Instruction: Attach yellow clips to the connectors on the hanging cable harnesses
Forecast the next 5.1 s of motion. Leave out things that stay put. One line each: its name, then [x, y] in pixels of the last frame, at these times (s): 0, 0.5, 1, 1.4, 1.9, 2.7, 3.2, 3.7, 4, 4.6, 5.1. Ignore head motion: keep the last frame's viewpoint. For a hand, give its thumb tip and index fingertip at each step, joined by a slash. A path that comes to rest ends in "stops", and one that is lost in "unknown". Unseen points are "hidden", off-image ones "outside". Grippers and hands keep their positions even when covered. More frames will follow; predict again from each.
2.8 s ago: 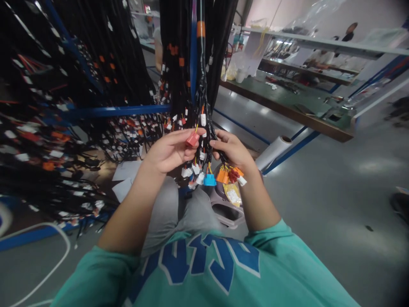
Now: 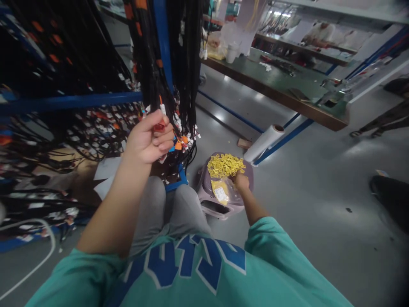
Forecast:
black cable harness with colored connectors: [160, 111] [164, 117] [160, 119] [158, 119] [158, 117] [154, 114] [161, 122] [164, 145] [162, 148] [163, 149] [161, 152]
small yellow clip: hidden [210, 151] [178, 147] [168, 143] [169, 142] hidden hidden hidden hidden hidden hidden
left hand: [162, 112]/[161, 124] [170, 103]/[176, 133] [172, 127]/[179, 136] [171, 128]/[175, 137] [172, 128]/[174, 138] [176, 123]/[174, 136] [157, 115]/[163, 138] [164, 173]/[161, 166] [159, 170]/[157, 165] [151, 161]/[163, 158] [155, 161]/[174, 160]
right hand: [233, 176]/[236, 176] [213, 151]/[212, 147] [183, 147]/[178, 147] [172, 142]/[168, 146] [172, 143]/[170, 145] [190, 124]/[187, 122] [160, 135]/[162, 132] [152, 135]/[155, 137] [155, 126]/[156, 139] [164, 124]/[162, 133] unknown

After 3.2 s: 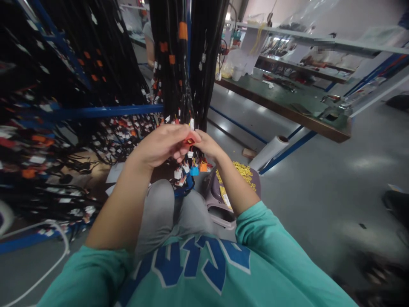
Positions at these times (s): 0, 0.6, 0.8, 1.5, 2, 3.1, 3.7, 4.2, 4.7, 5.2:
black cable harness with colored connectors: [189, 128] [190, 147] [187, 150] [186, 151] [187, 152] [180, 155] [169, 154] [162, 153] [170, 157] [172, 155]
left hand: [194, 122]/[196, 140] [189, 170]/[184, 165] [185, 167]/[182, 163] [177, 160]/[188, 158] [182, 159]/[198, 159] [176, 168]/[185, 161] [167, 161]/[164, 160] [161, 162]/[156, 165] [168, 157]/[168, 154] [172, 153]/[173, 153]
right hand: [185, 139]/[184, 137] [182, 138]/[182, 140] [183, 132]/[182, 142] [187, 130]/[186, 137] unknown

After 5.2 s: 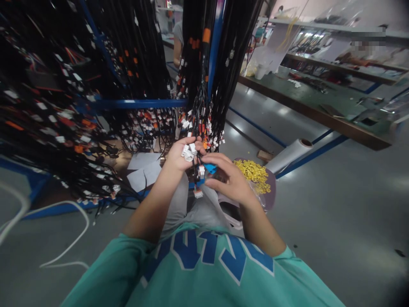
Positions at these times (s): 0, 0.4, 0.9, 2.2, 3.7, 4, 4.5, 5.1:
black cable harness with colored connectors: [197, 141] [199, 142] [203, 140] [207, 137] [211, 137] stops
small yellow clip: hidden hidden hidden hidden [239, 159] [231, 160] [224, 155] [222, 155]
left hand: [196, 140]/[198, 138] [198, 146]/[201, 141] [203, 149]/[213, 141] [206, 148]/[210, 142] [216, 152]/[218, 149] [213, 153]/[217, 150] [217, 152]/[218, 149] [218, 154]/[221, 150]
right hand: [204, 180]/[200, 163] [217, 153]/[216, 147] [214, 146]/[215, 142] [248, 185]/[250, 187] [239, 160]/[240, 158] [232, 162]/[232, 160] [227, 156]/[224, 156] [226, 155]/[223, 157]

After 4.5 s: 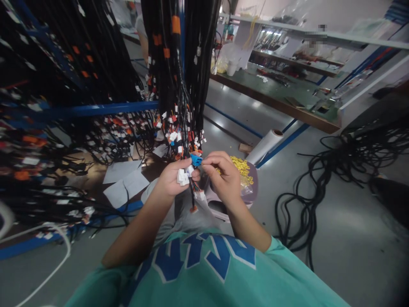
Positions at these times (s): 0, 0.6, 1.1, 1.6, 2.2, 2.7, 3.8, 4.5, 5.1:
black cable harness with colored connectors: [187, 145] [188, 144] [188, 144] [188, 144] [185, 142] [186, 143] [195, 147] [192, 142] [191, 140]
left hand: [195, 161]/[196, 157] [197, 162]/[198, 158] [199, 166]/[200, 161] [202, 165]/[199, 161] [190, 149]/[199, 147] [192, 153]/[197, 152] [210, 167]/[207, 160] [201, 148]/[203, 150] [193, 148]/[199, 146]
right hand: [205, 164]/[202, 165] [203, 164]/[200, 166] [199, 169]/[203, 162] [201, 164]/[207, 165] [184, 183]/[186, 171] [191, 174]/[186, 171] [206, 165]/[207, 167] [239, 183]/[241, 185] [236, 183]/[236, 183]

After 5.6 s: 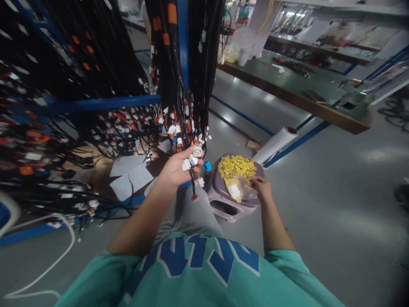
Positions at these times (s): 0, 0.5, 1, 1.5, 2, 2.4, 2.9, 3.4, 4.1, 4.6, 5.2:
black cable harness with colored connectors: [187, 139] [191, 143] [189, 142] [188, 142] [189, 141] [191, 140] [192, 141] [193, 144] [191, 142] [199, 144] [204, 142]
small yellow clip: hidden [225, 164] [214, 166] [213, 165] [214, 167] [210, 168] [204, 166] hidden hidden hidden hidden
left hand: [193, 148]/[197, 148] [202, 154]/[204, 154] [201, 156]/[204, 157] [199, 158]/[202, 156] [199, 156]/[203, 155] [202, 155]/[204, 157] [202, 156]/[206, 156] [205, 160]/[208, 160] [205, 153]/[210, 156] unknown
right hand: [249, 175]/[250, 180] [225, 166]/[223, 160] [215, 167]/[214, 164] [213, 165]/[212, 164] [214, 168]/[213, 165] [209, 171]/[211, 169] [209, 166]/[208, 168] [206, 168]/[210, 164] [215, 153]/[213, 152] [196, 154]/[197, 153] [203, 135]/[196, 142]

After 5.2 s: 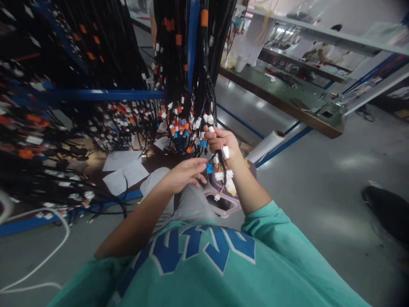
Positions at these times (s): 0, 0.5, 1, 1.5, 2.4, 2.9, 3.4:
black cable harness with colored connectors: [210, 132] [208, 132] [204, 136] [198, 135] [199, 133] [198, 134] [184, 133]
left hand: [208, 165]/[209, 162] [202, 160]/[201, 166] [202, 156]/[202, 160] [192, 145]/[202, 148] [194, 149]/[205, 152] [195, 145]/[202, 152] [174, 137]/[177, 147]
right hand: [210, 126]/[203, 132] [205, 127]/[202, 132] [205, 128]/[193, 130] [197, 124]/[183, 131] [201, 130]/[201, 132] [199, 129]/[198, 133] [206, 131]/[205, 130]

